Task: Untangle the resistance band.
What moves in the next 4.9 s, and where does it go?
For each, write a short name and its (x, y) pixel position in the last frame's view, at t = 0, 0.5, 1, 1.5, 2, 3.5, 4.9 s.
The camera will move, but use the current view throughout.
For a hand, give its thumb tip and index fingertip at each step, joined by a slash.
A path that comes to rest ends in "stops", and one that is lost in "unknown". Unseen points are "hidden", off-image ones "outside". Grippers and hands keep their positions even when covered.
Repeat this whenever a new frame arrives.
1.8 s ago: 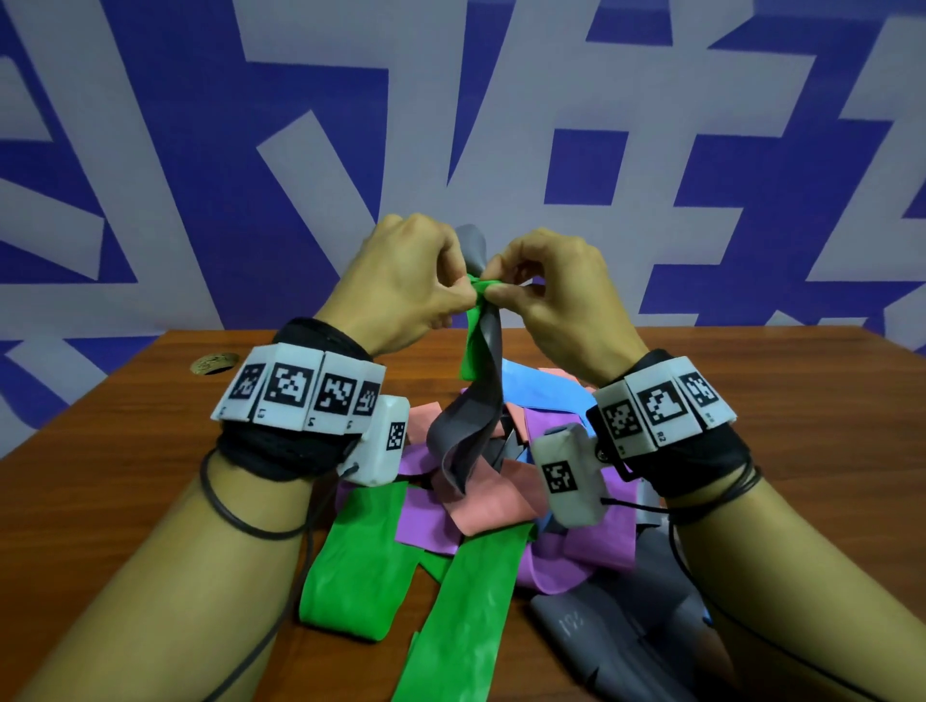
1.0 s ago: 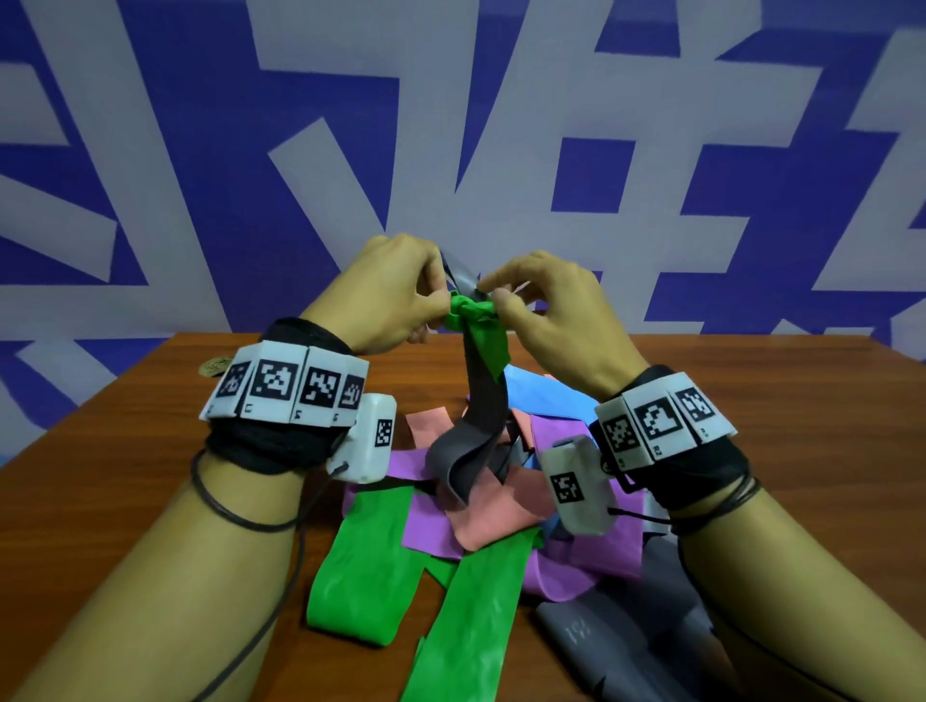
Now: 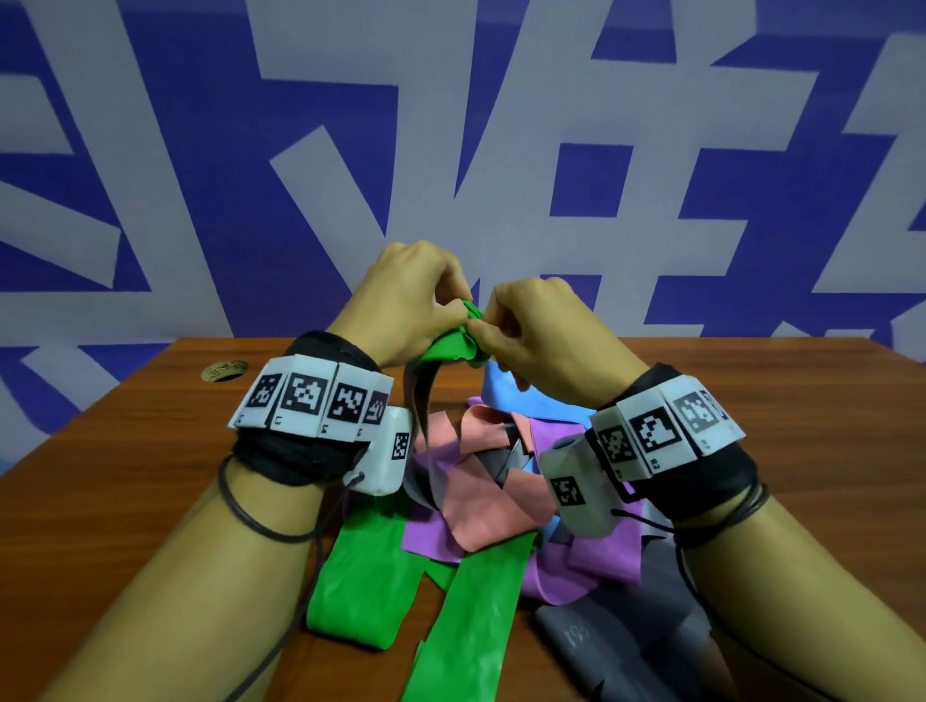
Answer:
green resistance band: (454, 340) (462, 312) (482, 332) (462, 327) (467, 315) stops
gray resistance band: (420, 398) (430, 376) (473, 404) (432, 392) (455, 389) (463, 388) (468, 387)
left hand: (462, 300)/(467, 307) (444, 279)/(453, 285) (461, 285)/(461, 303) (445, 274)/(445, 283) (452, 270)/(448, 286) (469, 259)/(466, 267) (444, 272)/(457, 280)
right hand: (469, 319)/(497, 350) (478, 301)/(499, 321) (466, 307)/(479, 299) (487, 303)/(501, 315) (478, 302)/(477, 293) (476, 304)/(490, 297) (499, 311)/(503, 321)

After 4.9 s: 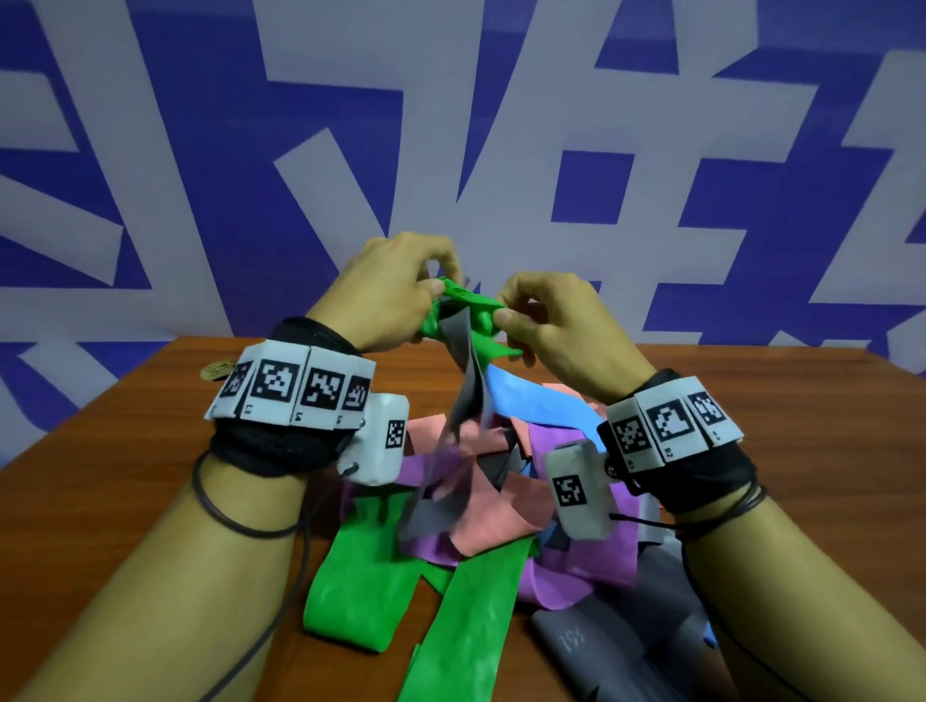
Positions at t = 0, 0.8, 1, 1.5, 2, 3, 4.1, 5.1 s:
green resistance band: (472, 313) (464, 264) (446, 374) hidden hidden hidden hidden (512, 315)
gray resistance band: (467, 391) (440, 400) (463, 416) (456, 504) hidden hidden hidden hidden
pile of colorful resistance bands: (503, 524) (503, 524) (503, 524) (546, 515) (600, 461) (631, 516) (681, 550) (641, 501)
left hand: (446, 275)/(459, 284) (394, 273)/(433, 262) (429, 302)/(451, 323) (510, 483)/(527, 394) (489, 325)/(560, 288) (596, 429)/(614, 387) (612, 420)/(615, 421) (478, 315)/(475, 283)
right hand: (500, 315)/(504, 326) (540, 277)/(541, 253) (530, 335)/(539, 338) (560, 472)/(558, 410) (595, 282)/(612, 295) (681, 420)/(645, 398) (657, 464)/(682, 471) (486, 313)/(504, 287)

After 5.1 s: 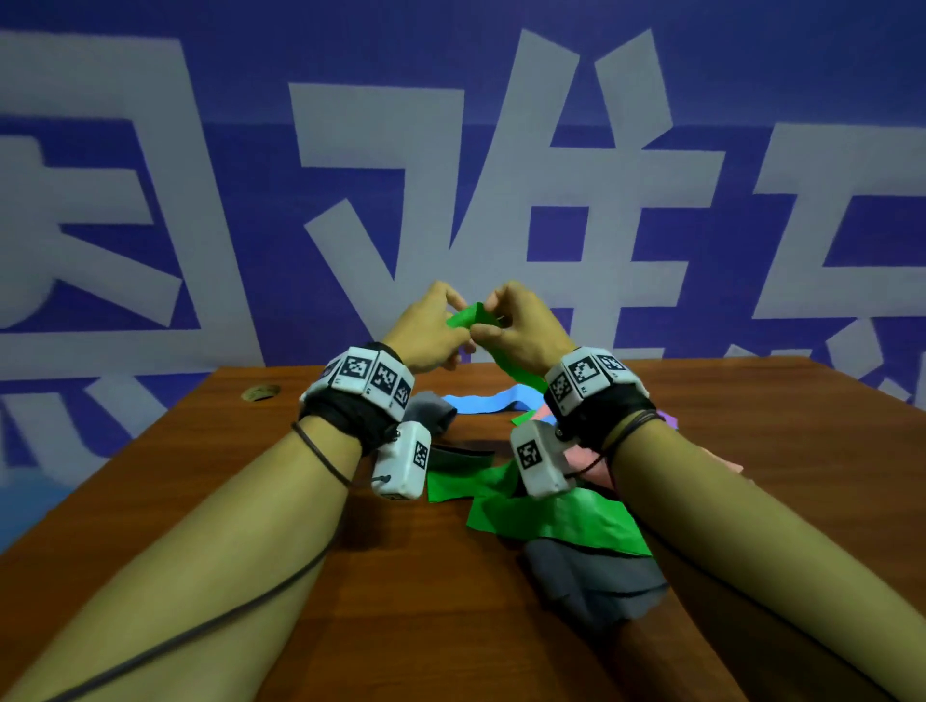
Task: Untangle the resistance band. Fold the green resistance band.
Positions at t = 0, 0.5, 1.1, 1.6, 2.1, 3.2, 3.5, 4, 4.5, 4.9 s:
green resistance band: (492, 333) (451, 368) (422, 344) (436, 350) (403, 319) (382, 324) (404, 372) (428, 393) stops
green resistance band: hidden hidden hidden hidden hidden hidden (517, 419) (517, 419) (513, 398) (509, 381)
left hand: (467, 333)/(464, 311) (443, 340)/(440, 323) (430, 267)/(438, 275) (431, 258)/(458, 282) (334, 237)/(371, 250) (287, 244)/(315, 253) (404, 275)/(429, 283) (455, 325)/(469, 340) (458, 328)/(471, 343) (463, 327)/(476, 344)
right hand: (473, 332)/(484, 312) (433, 339)/(435, 343) (423, 303)/(413, 305) (418, 301)/(404, 319) (416, 339)/(411, 358) (440, 365)/(454, 391) (479, 379)/(479, 393) (504, 416)/(506, 421) (508, 418)/(514, 413) (525, 411)/(523, 409)

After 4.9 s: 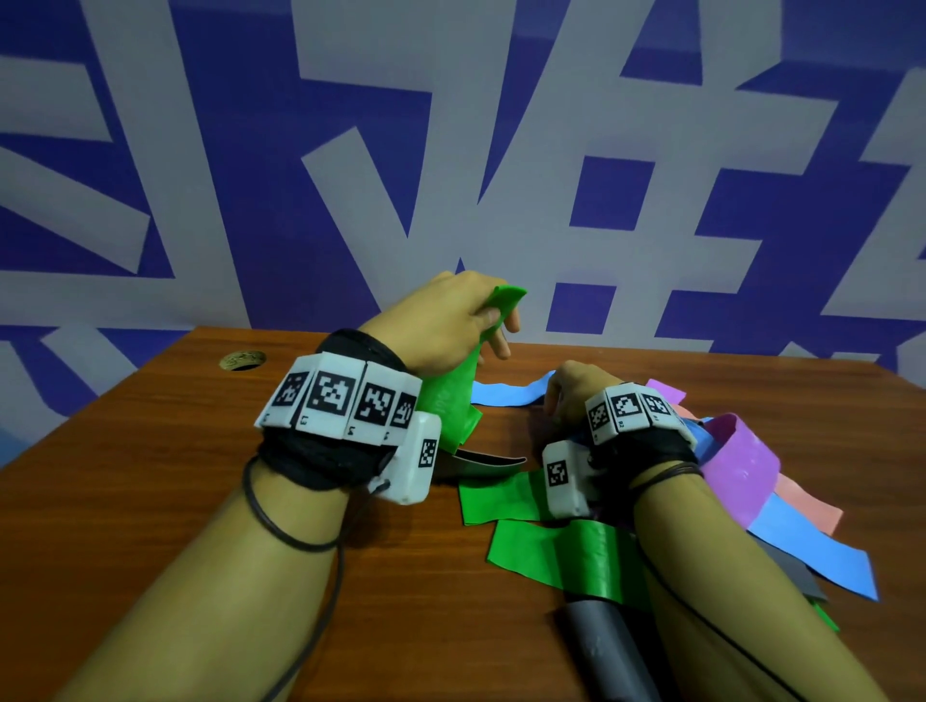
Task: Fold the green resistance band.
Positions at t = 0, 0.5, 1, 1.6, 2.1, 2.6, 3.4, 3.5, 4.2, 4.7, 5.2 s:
green resistance band: (451, 391) (449, 366) (457, 351) (474, 353) (471, 349) (439, 345) (445, 350) (446, 352) (450, 355) (447, 356) (482, 300)
green resistance band: (552, 378) (550, 348) (539, 333) (527, 358) (520, 343) (465, 351) (474, 347) (475, 349) (474, 352) (471, 353) (503, 315)
left hand: (502, 304)/(515, 328) (480, 281)/(481, 284) (478, 267)/(479, 271) (476, 287)/(495, 272) (485, 273)/(466, 255) (428, 251)/(432, 232) (456, 254)/(460, 252) (457, 257)/(470, 257) (467, 256)/(467, 254) (464, 258)/(465, 255) (479, 133)/(478, 125)
right hand: (558, 409)/(555, 406) (534, 327)/(521, 328) (517, 257)/(514, 225) (489, 270)/(507, 262) (501, 252)/(500, 251) (477, 226)/(472, 223) (483, 253)/(489, 256) (483, 252)/(489, 258) (479, 253)/(492, 260) (481, 253)/(490, 232) (505, 142)/(523, 154)

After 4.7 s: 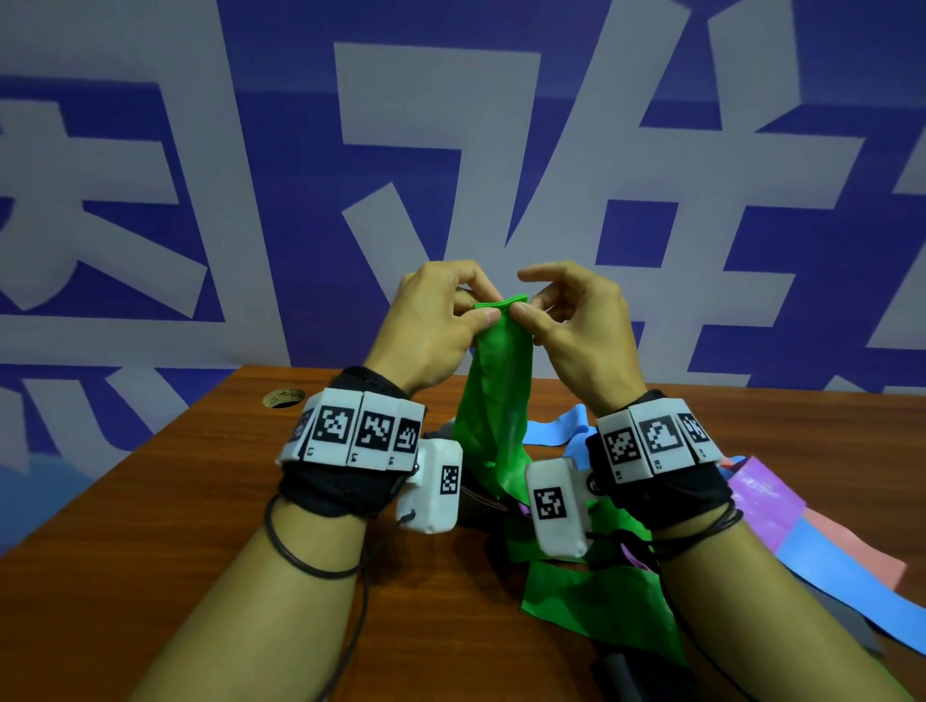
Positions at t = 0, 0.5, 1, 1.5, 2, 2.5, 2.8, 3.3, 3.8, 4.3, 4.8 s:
green resistance band: (479, 398) (513, 346) (504, 333) (487, 373) (495, 378) (513, 381) (512, 367) (461, 356) (435, 338) (430, 342) (418, 338)
green resistance band: (503, 398) (528, 360) (523, 346) (491, 378) (500, 383) (517, 386) (518, 372) (466, 359) (439, 341) (434, 345) (422, 340)
left hand: (495, 305)/(495, 303) (508, 196)/(508, 189) (502, 105)/(505, 104) (527, 137)/(526, 136) (543, 85)/(601, 131) (469, 124)/(524, 210) (449, 143)/(512, 207) (380, 236)/(425, 267) (355, 233)/(392, 254) (327, 234)/(366, 252) (303, 244)/(338, 252)
right hand: (510, 300)/(519, 280) (532, 203)/(549, 214) (546, 109)/(553, 115) (516, 173)/(523, 189) (488, 206)/(454, 220) (462, 241)/(448, 293) (467, 269)/(449, 319) (447, 345)/(454, 388) (449, 359)/(463, 399) (465, 366)/(480, 409) (472, 363)/(506, 400)

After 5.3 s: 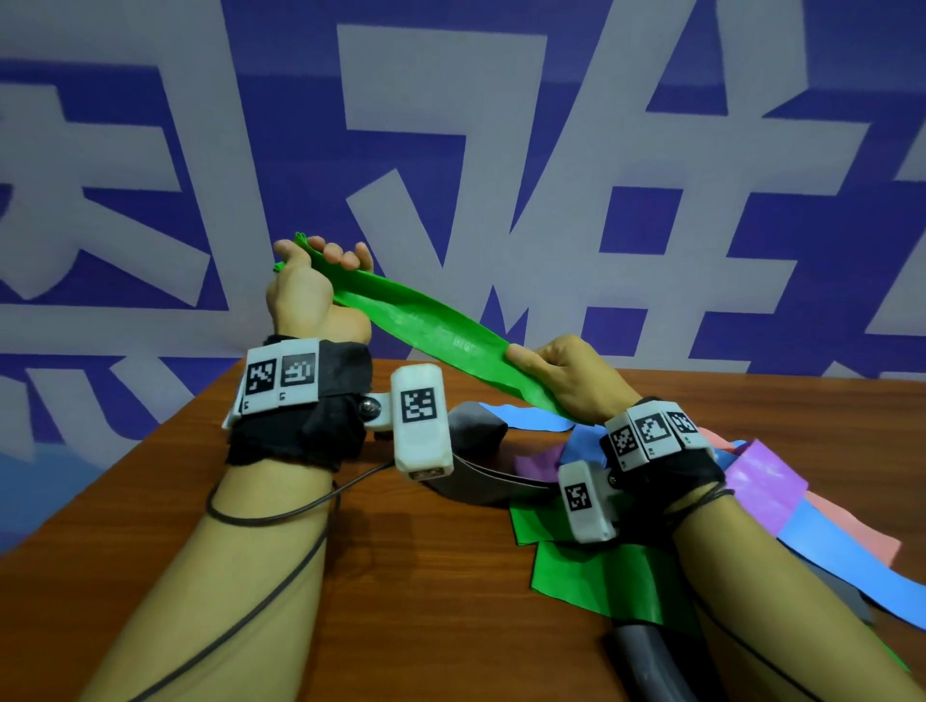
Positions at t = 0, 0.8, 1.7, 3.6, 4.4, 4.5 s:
green resistance band: (427, 326) (437, 387) (455, 401) (452, 399) (444, 396) (442, 399)
green resistance band: (431, 329) (437, 390) (455, 404) (452, 402) (444, 401) (442, 403)
green resistance band: (538, 524) (538, 524) (538, 524) (532, 527) (552, 400) (556, 385)
left hand: (283, 235)/(319, 241) (510, 280)/(498, 333) (533, 312)/(510, 362) (531, 319)/(505, 368) (482, 281)/(477, 280) (474, 267)/(473, 271)
right hand: (506, 348)/(550, 394) (532, 465)/(521, 458) (512, 492)/(501, 487) (520, 506)/(512, 502) (525, 322)/(518, 307) (523, 304)/(514, 279)

